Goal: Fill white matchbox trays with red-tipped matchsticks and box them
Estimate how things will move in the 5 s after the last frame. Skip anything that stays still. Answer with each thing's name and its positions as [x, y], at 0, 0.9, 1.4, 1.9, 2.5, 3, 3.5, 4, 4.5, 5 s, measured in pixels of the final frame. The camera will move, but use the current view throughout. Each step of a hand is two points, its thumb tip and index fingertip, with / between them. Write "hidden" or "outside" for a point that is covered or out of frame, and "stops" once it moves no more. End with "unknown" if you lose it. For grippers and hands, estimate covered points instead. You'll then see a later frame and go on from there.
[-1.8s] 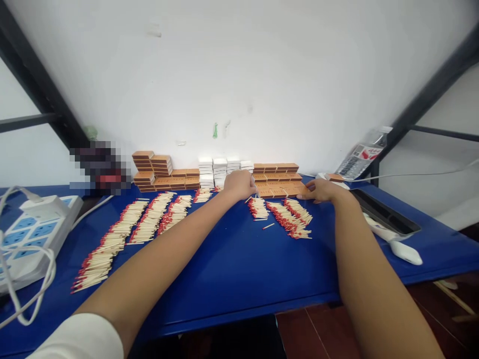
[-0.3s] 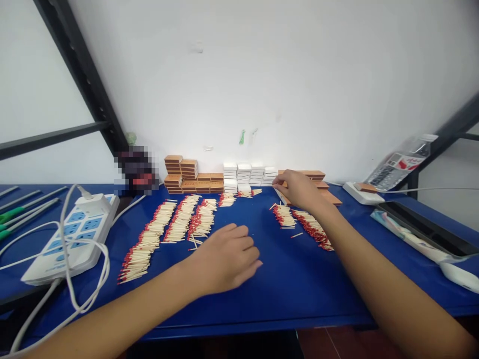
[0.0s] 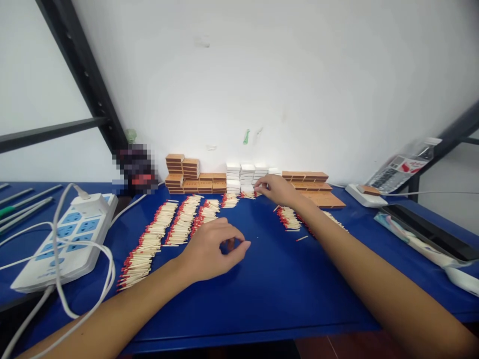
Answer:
white matchbox tray: hidden [242, 242] [245, 244] [244, 244] [233, 230] [236, 232] [237, 233] [239, 235] [244, 245] [244, 245]
small bunch of red-tipped matchsticks: hidden hidden hidden [266, 203] [247, 219] [245, 221] [237, 229] [246, 224] stops
left hand: [246, 242]/[242, 246] [245, 246]/[237, 222] [244, 252]/[242, 240] [241, 252]/[239, 235] [230, 237]/[224, 230] [233, 239]/[227, 233] [234, 241]/[229, 230] [237, 243]/[232, 233] [240, 254]/[236, 242] [241, 256]/[236, 245]
right hand: [256, 188]/[257, 190] [244, 237]/[247, 238] [261, 194]/[260, 195] [266, 203]/[271, 205] [250, 218]/[254, 221] [249, 221]/[252, 222] [241, 230]/[243, 230] [250, 223]/[254, 222] [251, 229]/[258, 230] [242, 226]/[250, 227]

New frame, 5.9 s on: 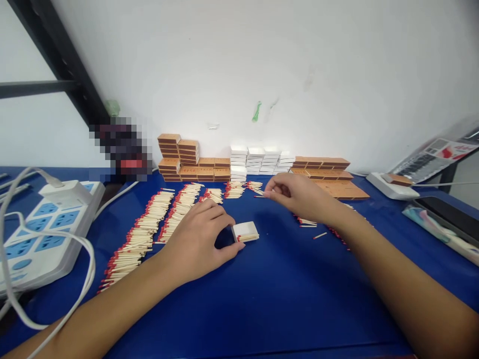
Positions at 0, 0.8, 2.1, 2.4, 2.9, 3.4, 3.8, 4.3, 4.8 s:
small bunch of red-tipped matchsticks: hidden [257, 196] [255, 200] [254, 202] [244, 218] [241, 225] stops
right hand: [263, 194]/[269, 200] [262, 194]/[263, 197] [261, 198]/[261, 201] [258, 201]/[260, 204] [250, 213]/[255, 221] [246, 221]/[250, 227] stops

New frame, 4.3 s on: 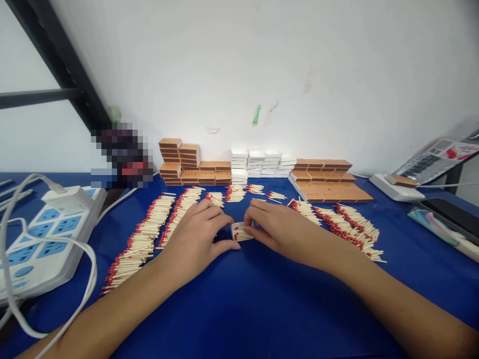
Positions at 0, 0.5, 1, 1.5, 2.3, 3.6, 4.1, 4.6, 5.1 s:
red-tipped matchstick: hidden hidden hidden hidden hidden [272, 200] [245, 219] hidden hidden
right hand: [246, 227]/[250, 231] [246, 227]/[251, 230] [249, 227]/[251, 231] [249, 230]/[253, 236] [273, 200]/[279, 204] [274, 198]/[279, 204] [250, 217]/[256, 223] [267, 194]/[269, 199] [268, 200]/[272, 204]

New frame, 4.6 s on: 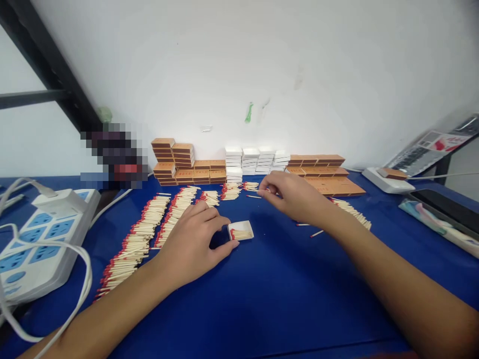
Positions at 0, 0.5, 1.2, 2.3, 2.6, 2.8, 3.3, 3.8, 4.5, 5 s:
red-tipped matchstick: [254, 196] [260, 198] [241, 205] hidden hidden hidden hidden hidden hidden hidden
red-tipped matchstick: hidden hidden hidden [270, 194] [270, 194] [270, 193] [270, 193] [253, 200] hidden hidden
right hand: [261, 191]/[263, 196] [263, 197]/[267, 200] [247, 206]/[250, 210] [274, 194]/[277, 198] [274, 191]/[275, 194] [273, 191]/[274, 193] [272, 191]/[272, 192] [255, 199]/[260, 203] [276, 187]/[278, 190] [273, 190]/[275, 194]

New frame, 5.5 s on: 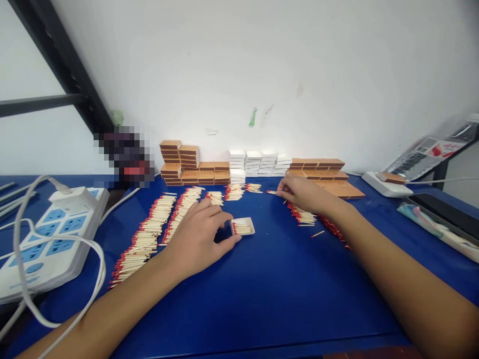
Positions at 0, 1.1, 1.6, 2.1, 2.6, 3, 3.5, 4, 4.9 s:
red-tipped matchstick: [273, 192] [270, 193] [242, 222] hidden hidden hidden hidden hidden hidden
red-tipped matchstick: hidden hidden [273, 189] [271, 190] [256, 200] [241, 219] hidden hidden hidden
right hand: [278, 192]/[280, 195] [276, 191]/[277, 194] [247, 222]/[248, 226] [271, 188]/[274, 189] [259, 197]/[262, 201] [245, 214]/[247, 217] [259, 193]/[261, 194] [258, 194]/[260, 198] [257, 196]/[252, 193]

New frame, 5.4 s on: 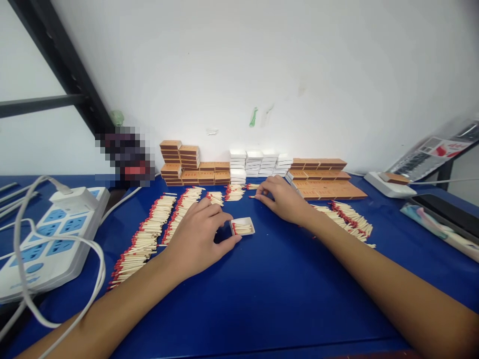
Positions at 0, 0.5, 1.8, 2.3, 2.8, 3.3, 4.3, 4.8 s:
red-tipped matchstick: [254, 196] [238, 216] hidden hidden hidden hidden hidden hidden
red-tipped matchstick: hidden hidden [254, 193] [255, 198] [255, 200] [238, 219] hidden hidden
right hand: [258, 195]/[259, 199] [245, 210]/[247, 216] [258, 194]/[260, 194] [259, 197]/[261, 199] [257, 197]/[260, 199] [238, 217]/[242, 220] [253, 199]/[255, 203] [254, 198]/[254, 201]

